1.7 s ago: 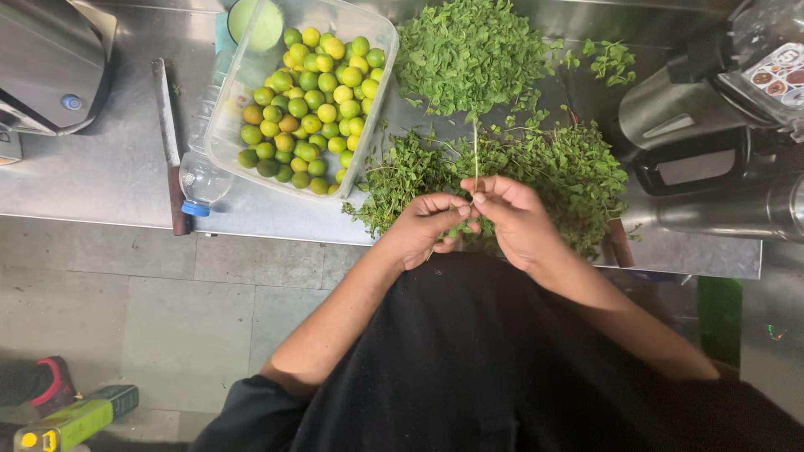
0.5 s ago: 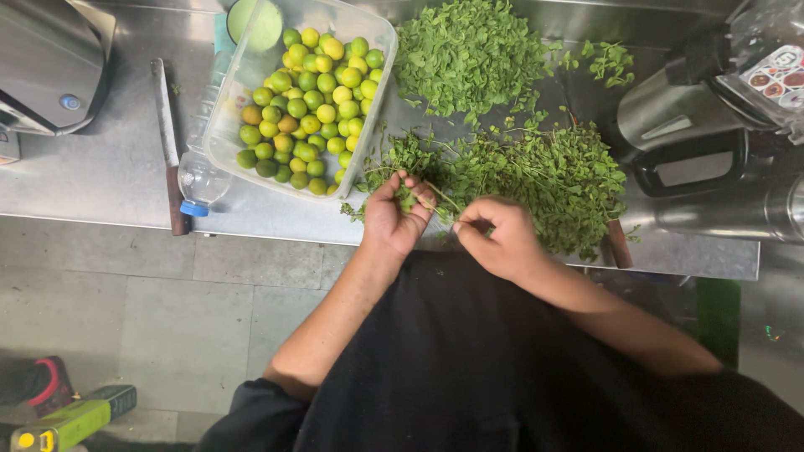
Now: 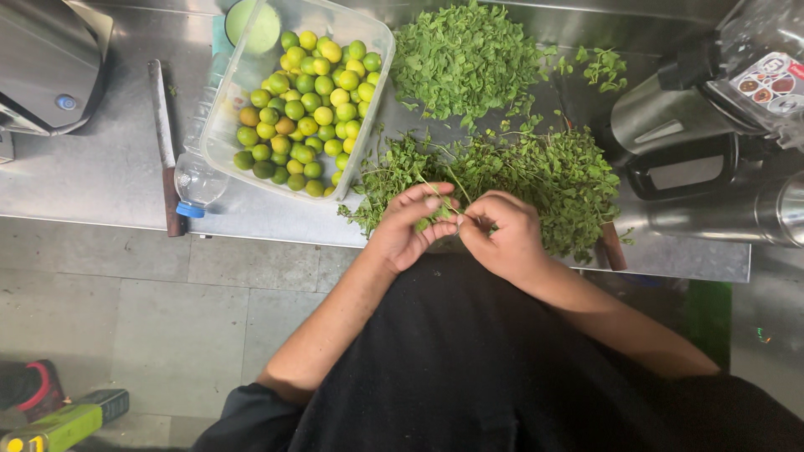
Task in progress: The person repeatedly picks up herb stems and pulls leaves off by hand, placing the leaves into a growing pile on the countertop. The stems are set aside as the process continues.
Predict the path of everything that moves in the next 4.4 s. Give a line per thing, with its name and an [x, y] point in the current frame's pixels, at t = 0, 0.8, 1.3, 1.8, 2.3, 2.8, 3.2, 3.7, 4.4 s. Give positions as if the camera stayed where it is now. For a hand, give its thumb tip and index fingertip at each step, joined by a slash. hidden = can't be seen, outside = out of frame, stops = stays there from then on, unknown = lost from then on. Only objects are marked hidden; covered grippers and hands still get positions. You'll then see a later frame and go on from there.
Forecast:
forked green herb sprig: [447, 201] [444, 204] [448, 201] [449, 208] [452, 213] [489, 152] hidden hidden hidden
small leafy herb sprig: hidden hidden hidden hidden hidden hidden hidden [583, 216] [619, 185]
handful of plucked herb leaves: [423, 222] [423, 210] [415, 207] [406, 203] [403, 220] [400, 235] [404, 246] [412, 235] hidden
left hand: [431, 206]/[445, 192] [435, 211]/[443, 197] [436, 202]/[442, 200] [422, 200]/[423, 192] [419, 219]/[412, 216] [411, 222]/[415, 215] [411, 237]/[416, 244] [417, 219]/[420, 234] [491, 200]/[501, 199]
right hand: [464, 217]/[469, 220] [461, 219]/[465, 220] [467, 216]/[472, 218] [473, 223]/[478, 226] [479, 218]/[480, 224] [502, 178]/[510, 183] [452, 222]/[443, 203] [565, 211]/[581, 201] [608, 189]/[611, 179]

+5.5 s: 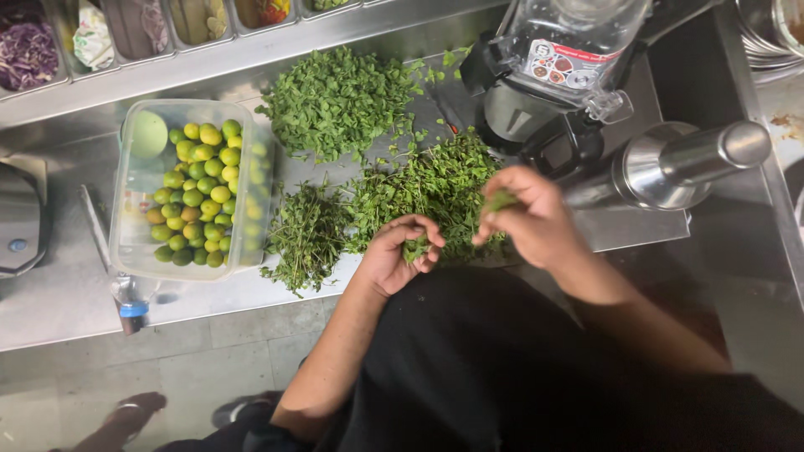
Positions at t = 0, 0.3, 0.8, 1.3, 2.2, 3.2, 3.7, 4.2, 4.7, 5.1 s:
small leafy herb sprig: [498, 202] [425, 240] [404, 237] [383, 238] hidden hidden hidden hidden hidden hidden
thin leafy herb sprig: hidden hidden hidden hidden [447, 221] [388, 248] [376, 238] [384, 243] [363, 255] [386, 241]
handful of plucked herb leaves: [416, 247] [408, 245] [386, 252] [366, 259] [348, 267] hidden hidden [358, 257] [361, 259] [364, 260]
left hand: [418, 229]/[430, 231] [411, 217]/[432, 218] [399, 240]/[401, 231] [378, 241]/[381, 237] [359, 252]/[365, 251] [379, 251]/[379, 243] [370, 254]/[371, 241] [365, 235]/[366, 234] [387, 259]/[384, 249] [352, 245]/[345, 243]
right hand: [491, 214]/[487, 195] [443, 241]/[441, 205] [407, 231]/[412, 202] [385, 232]/[389, 210] [444, 213]/[447, 203] [392, 248]/[393, 238] [396, 247]/[390, 235] [400, 251]/[398, 236] [387, 259]/[383, 254] [419, 243]/[421, 236]

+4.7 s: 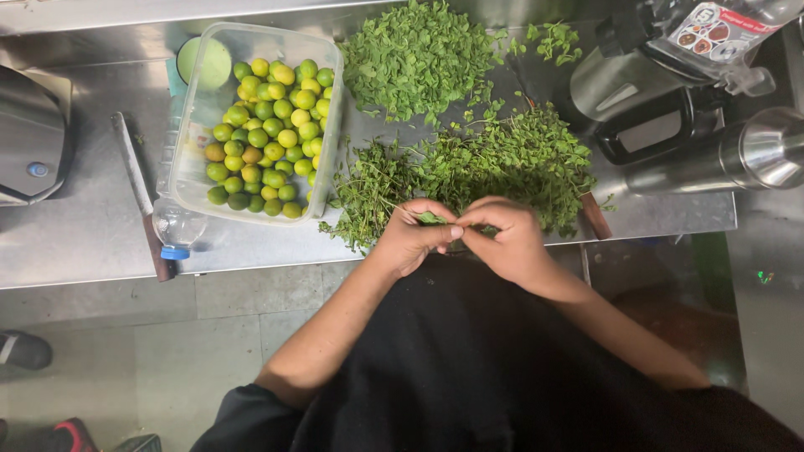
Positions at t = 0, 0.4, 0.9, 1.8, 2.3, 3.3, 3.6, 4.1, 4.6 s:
thin leafy herb sprig: [433, 222] [459, 210] [490, 211] [476, 207] hidden hidden hidden hidden hidden
long leafy herb sprig: hidden hidden hidden hidden hidden hidden hidden [483, 202] [514, 206]
handful of plucked herb leaves: [423, 228] [426, 230] [430, 232] [421, 234] [389, 250] [456, 239] [462, 241] [460, 215] [476, 202]
left hand: [456, 230]/[454, 219] [419, 211]/[412, 208] [442, 214]/[451, 204] [436, 219]/[433, 213] [403, 236]/[396, 235] [467, 226]/[473, 229] [470, 223]/[477, 229] [484, 224]/[483, 199] [495, 204]/[493, 199]
right hand: [463, 229]/[461, 222] [496, 215]/[501, 209] [499, 207]/[496, 196] [454, 219]/[454, 209] [416, 192]/[417, 186] [513, 194]/[515, 186] [503, 177]/[503, 172] [506, 199]/[505, 192] [533, 205]/[532, 201]

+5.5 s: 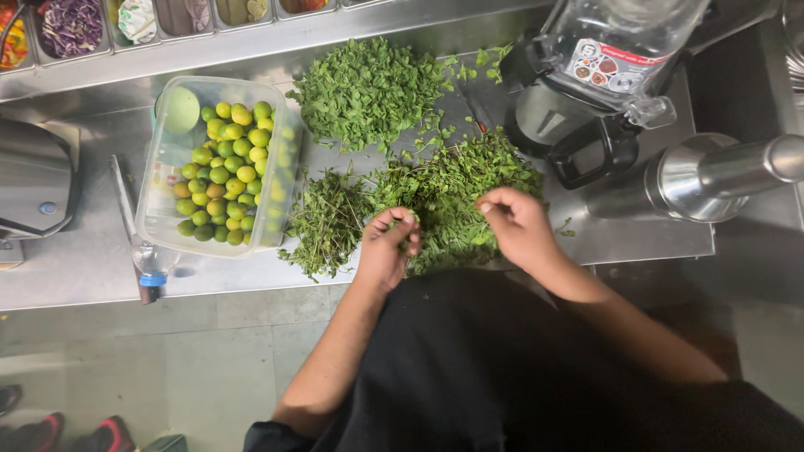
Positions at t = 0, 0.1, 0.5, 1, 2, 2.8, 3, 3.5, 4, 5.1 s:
long leafy herb sprig: [460, 222] [468, 217] [431, 225] [429, 214] [412, 215] [420, 209] [408, 204] [405, 232] hidden hidden
handful of plucked herb leaves: [403, 240] [404, 238] [409, 242] [399, 229] [392, 247] [392, 248] [389, 248] hidden hidden [355, 248]
left hand: [411, 219]/[412, 217] [403, 221]/[403, 218] [411, 218]/[427, 222] [422, 231]/[424, 218] [406, 230]/[410, 222] [405, 223]/[409, 218] [402, 222]/[405, 217] [408, 233]/[412, 230] [400, 237]/[402, 232] [354, 227]/[362, 228]
right hand: [479, 206]/[476, 205] [485, 203]/[481, 201] [446, 230]/[440, 227] [435, 226]/[434, 221] [416, 224]/[416, 224] [424, 219]/[423, 217] [435, 207]/[447, 203] [401, 229]/[398, 224] [470, 151]/[468, 139] [438, 218]/[435, 205]

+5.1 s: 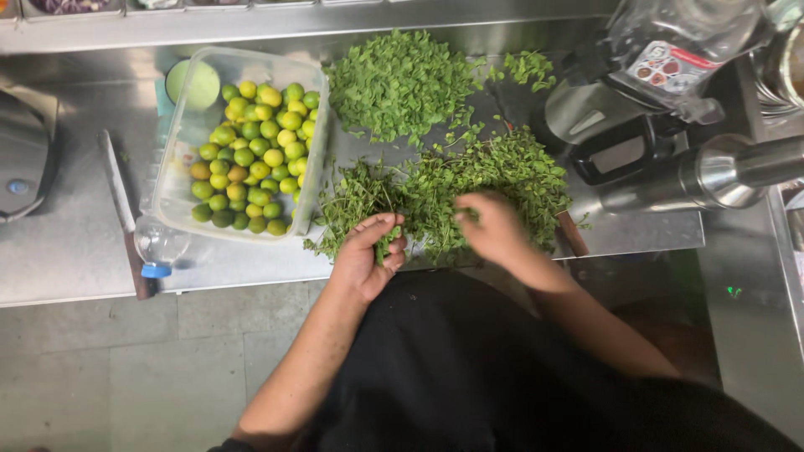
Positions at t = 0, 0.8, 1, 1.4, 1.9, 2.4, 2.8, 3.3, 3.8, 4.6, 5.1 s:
leafy green herb sprig: hidden [538, 210] [541, 178] [498, 177] [430, 218] [427, 220] [449, 205] [433, 219] [459, 200] [437, 202] [429, 208]
handful of plucked herb leaves: [388, 241] [409, 244] [410, 245] [409, 248] [400, 254] [403, 234] [402, 235] [408, 241] [415, 246] hidden hidden
left hand: [389, 218]/[396, 221] [408, 216]/[417, 228] [408, 221]/[416, 226] [414, 224]/[423, 221] [416, 229]/[418, 211] [430, 238]/[430, 221] [432, 236]/[430, 236] [441, 239]/[442, 240] [424, 225]/[431, 219] [432, 239]/[433, 236] [425, 237]/[416, 234]
right hand: [459, 217]/[457, 205] [526, 217]/[535, 215] [548, 198]/[559, 203] [505, 205]/[511, 202] [453, 236]/[454, 231] [446, 238]/[441, 234] [474, 211]/[470, 209] [451, 231]/[446, 229] [467, 211]/[461, 211] [445, 227]/[445, 225] [441, 230]/[442, 226]

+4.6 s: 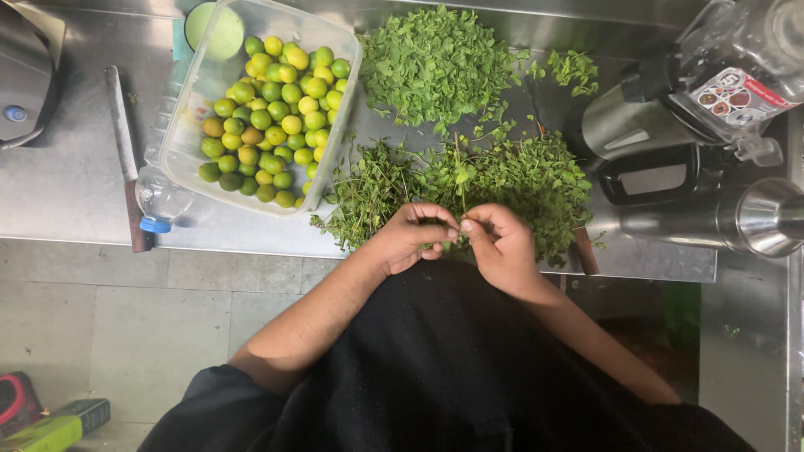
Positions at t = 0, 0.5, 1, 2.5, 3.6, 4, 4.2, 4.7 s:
leafy green herb sprig: hidden hidden hidden hidden [483, 237] [473, 219] [485, 191] [472, 178]
handful of plucked herb leaves: hidden hidden [437, 271] [432, 248] [459, 234] [436, 238] [418, 225] [399, 222]
left hand: [451, 233]/[453, 230] [443, 230]/[435, 225] [453, 268]/[460, 252] [434, 232]/[439, 232] [479, 241]/[481, 223] [448, 219]/[445, 214] [417, 212]/[416, 206] [408, 218]/[412, 197]
right hand: [466, 223]/[467, 220] [463, 226]/[464, 221] [425, 219]/[426, 201] [485, 232]/[490, 225] [495, 244]/[493, 237] [497, 227]/[497, 221] [512, 209]/[514, 201] [472, 199]/[469, 174]

